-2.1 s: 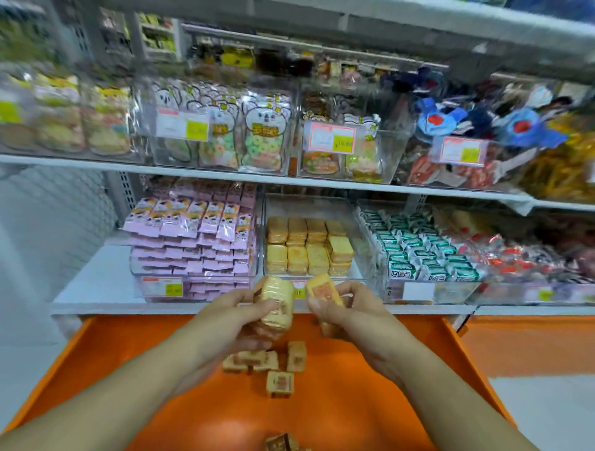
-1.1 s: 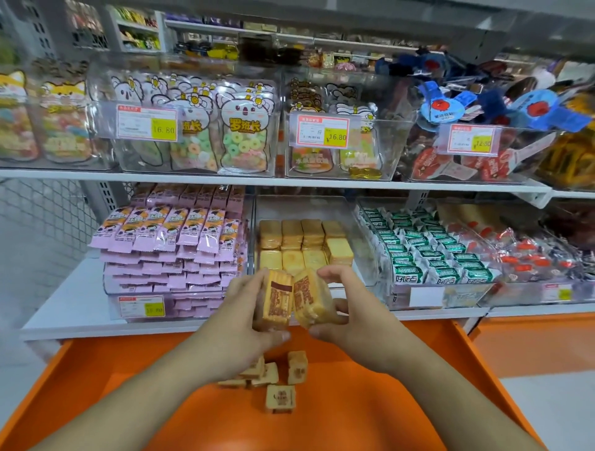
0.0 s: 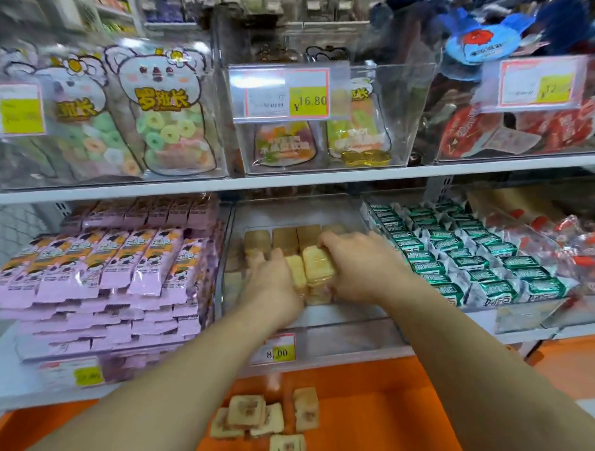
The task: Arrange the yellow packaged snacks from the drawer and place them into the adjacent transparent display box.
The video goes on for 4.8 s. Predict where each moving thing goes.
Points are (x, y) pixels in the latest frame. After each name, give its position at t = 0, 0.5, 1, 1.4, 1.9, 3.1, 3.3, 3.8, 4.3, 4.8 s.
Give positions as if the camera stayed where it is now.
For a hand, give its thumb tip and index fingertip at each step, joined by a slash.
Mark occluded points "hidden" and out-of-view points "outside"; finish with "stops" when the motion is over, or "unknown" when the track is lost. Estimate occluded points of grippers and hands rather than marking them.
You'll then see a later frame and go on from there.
yellow wrapped snack pack: (246, 411) (246, 411) (246, 411) (246, 411) hidden (245, 428) (251, 430) (254, 386) (226, 346) (223, 349)
yellow wrapped snack pack: (306, 407) (306, 407) (306, 407) (306, 407) (306, 407) (305, 434) (304, 426) (286, 436) (272, 305) (253, 275)
left hand: (307, 296)/(286, 264) (298, 297)/(279, 260) (297, 284)/(294, 255) (304, 293)/(302, 263) outside/(247, 391) (245, 449)/(238, 412) outside/(242, 426) (239, 423)/(247, 392) (207, 376)/(213, 361) (194, 370)/(200, 361)
right hand: (324, 285)/(324, 248) (318, 291)/(322, 262) (308, 276)/(317, 246) (310, 275)/(316, 242) (275, 391)/(280, 352) (310, 441)/(306, 422) (293, 450)/(301, 417) outside/(314, 442) (257, 346)/(280, 298) (245, 299)/(246, 266)

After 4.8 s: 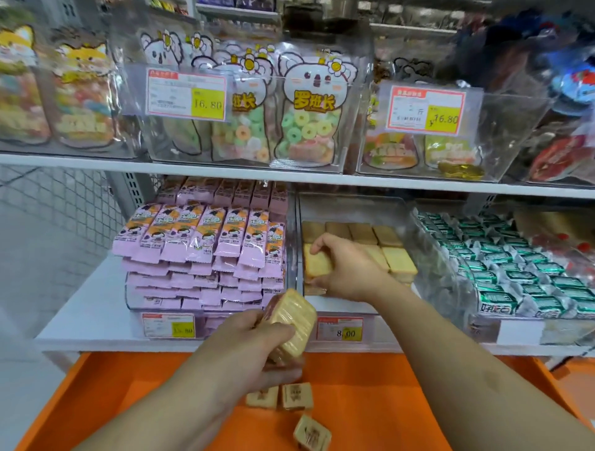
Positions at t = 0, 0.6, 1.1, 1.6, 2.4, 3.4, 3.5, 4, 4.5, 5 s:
yellow wrapped snack pack: (289, 325) (306, 323) (337, 276) (321, 298) stops
yellow wrapped snack pack: (261, 397) (261, 397) (261, 397) (261, 397) (261, 397) (261, 397) (261, 397) (260, 423) (306, 420) (330, 339)
yellow wrapped snack pack: (312, 433) (312, 433) (312, 433) (312, 433) (312, 433) (312, 433) (312, 433) (310, 438) (351, 413) (379, 332)
left hand: (291, 336)/(291, 329) (309, 331)/(310, 328) (338, 307)/(327, 285) (316, 334)/(320, 284) (317, 342)/(320, 289) (265, 428)/(270, 381) (259, 421)/(266, 377) (259, 448)/(255, 404) (323, 432)/(320, 397) (326, 337)/(337, 324)
right hand: (311, 282)/(314, 253) (349, 269)/(324, 249) (351, 270)/(347, 255) (325, 300)/(320, 285) (323, 295)/(318, 298) outside/(300, 418) outside/(302, 419) outside/(304, 415) (343, 439)/(332, 392) (388, 344)/(370, 306)

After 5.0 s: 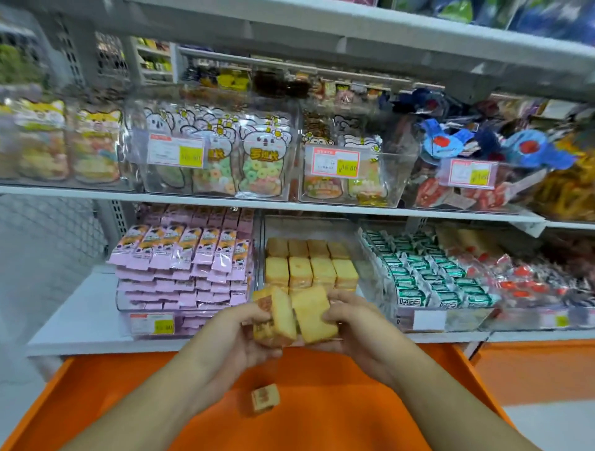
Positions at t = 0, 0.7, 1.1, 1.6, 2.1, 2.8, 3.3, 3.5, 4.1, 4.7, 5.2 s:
yellow wrapped snack pack: (274, 316) (271, 289) (268, 294) (272, 291) (313, 288) (354, 302) (353, 314) stops
yellow wrapped snack pack: (313, 314) (303, 291) (303, 299) stops
yellow wrapped snack pack: outside outside outside outside outside outside outside outside outside outside (289, 359)
yellow wrapped snack pack: outside outside outside outside outside outside outside outside outside outside (323, 377)
left hand: (273, 317)/(284, 311) (274, 309)/(275, 302) (275, 310)/(275, 302) (282, 299)/(277, 290) (311, 287)/(313, 263) (353, 299)/(349, 291) (357, 296)/(354, 283) (354, 314)/(362, 298) outside outside (281, 374)/(283, 356)
right hand: (319, 322)/(311, 299) (304, 288)/(317, 281) (305, 303)/(319, 301) (322, 280)/(312, 277) (317, 278)/(312, 268) (379, 272)/(368, 257) (377, 277)/(369, 255) (379, 301)/(362, 277) outside outside (346, 401)/(327, 358)

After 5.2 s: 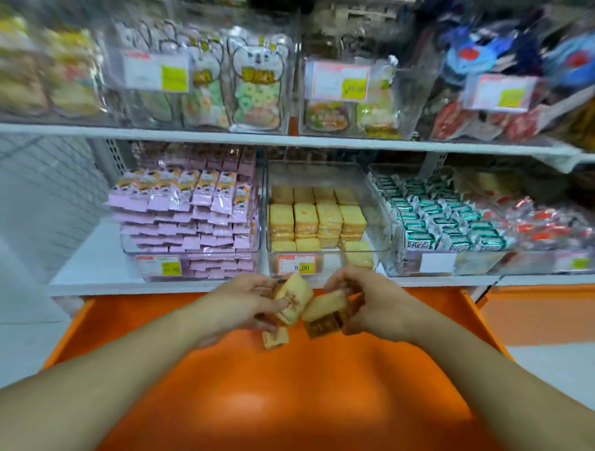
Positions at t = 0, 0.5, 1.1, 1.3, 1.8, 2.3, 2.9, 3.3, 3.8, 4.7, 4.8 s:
yellow wrapped snack pack: (293, 298) (275, 260) (300, 268) (311, 259) (342, 217) (338, 247) (335, 258) stops
yellow wrapped snack pack: (326, 313) (331, 275) (340, 273) (351, 264) (395, 215) (391, 214) (368, 230) (354, 220) (363, 239) stops
left hand: (284, 310)/(287, 295) (303, 294)/(287, 258) (302, 268)/(310, 243) (308, 264)/(302, 243) (341, 224)/(335, 201) (335, 241)/(334, 232) (359, 229)/(366, 205) (356, 227)/(354, 203) (370, 244)/(360, 222) (268, 328)/(278, 303) (240, 347)/(251, 323)
right hand: (348, 334)/(330, 295) (354, 302)/(331, 256) (352, 290)/(332, 256) (361, 280)/(344, 249) (404, 237)/(398, 202) (404, 238)/(393, 201) (379, 242)/(366, 210) (403, 230)/(387, 200) (405, 235)/(388, 211) (319, 292)/(307, 282) (303, 321)/(288, 309)

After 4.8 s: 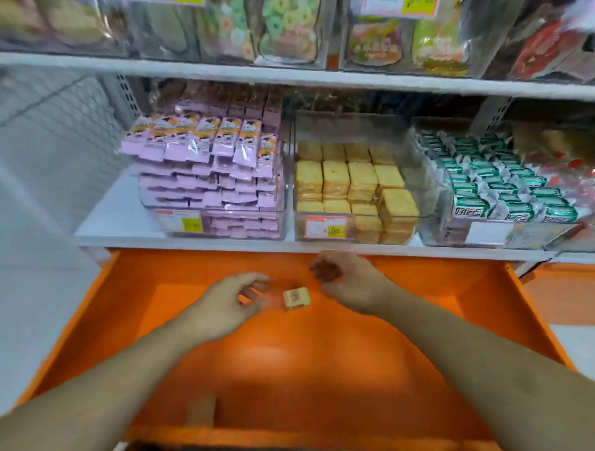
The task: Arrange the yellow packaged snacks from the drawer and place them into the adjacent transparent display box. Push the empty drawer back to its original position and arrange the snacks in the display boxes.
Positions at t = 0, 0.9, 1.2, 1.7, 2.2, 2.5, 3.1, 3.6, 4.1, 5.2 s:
yellow wrapped snack pack: (297, 298) (289, 324) (286, 326) (287, 329) (333, 266) (376, 232) (376, 189) (366, 203) stops
yellow wrapped snack pack: (202, 411) (202, 411) (232, 370) (237, 368) (285, 280) (317, 226) (344, 194) (344, 204) (340, 201) (340, 201)
left hand: (263, 308)/(275, 285) (201, 408)/(222, 380) (229, 382)/(245, 355) (235, 376)/(237, 354) (284, 287)/(275, 257) (318, 225)/(300, 200) (345, 183)/(336, 166) (344, 201)/(338, 186) (362, 235)/(358, 198) (275, 401)/(267, 373)
right hand: (330, 287)/(314, 273) (295, 334)/(279, 309) (285, 344)/(278, 314) (287, 315)/(277, 312) (325, 267)/(310, 251) (375, 222)/(379, 204) (376, 176)/(382, 164) (371, 197)/(369, 181) (374, 220)/(371, 200) (337, 400)/(325, 372)

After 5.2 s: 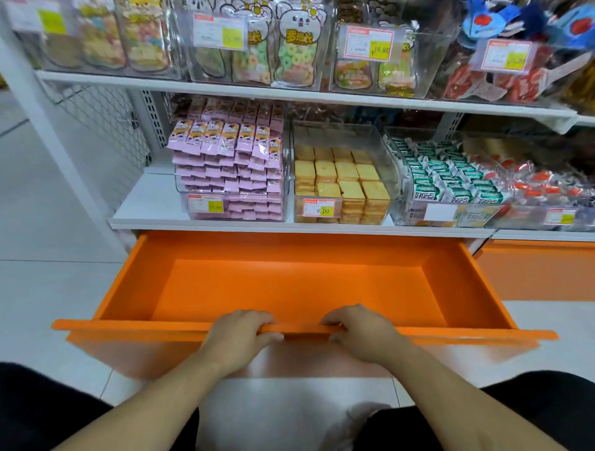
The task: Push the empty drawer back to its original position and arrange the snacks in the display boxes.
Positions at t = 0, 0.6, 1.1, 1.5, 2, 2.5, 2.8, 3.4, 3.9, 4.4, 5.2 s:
orange drawer: (299, 302) (300, 271) (301, 268) (300, 262) (297, 261) (302, 263) stops
left hand: (285, 332)/(277, 318) (273, 280)/(273, 257) (261, 289)/(253, 255) (265, 277)/(256, 241) (268, 271)/(257, 234) (291, 244)/(295, 232) (331, 193)/(340, 183) (338, 186)/(336, 196) (337, 177)/(338, 164) (343, 182)/(338, 165) (345, 182)/(331, 165)
right hand: (330, 333)/(321, 317) (340, 281)/(344, 262) (341, 285)/(348, 261) (335, 271)/(345, 246) (331, 263)/(344, 239) (342, 241)/(335, 243) (368, 195)/(358, 193) (356, 189)/(356, 189) (366, 182)/(356, 163) (360, 186)/(347, 165) (356, 186)/(348, 164)

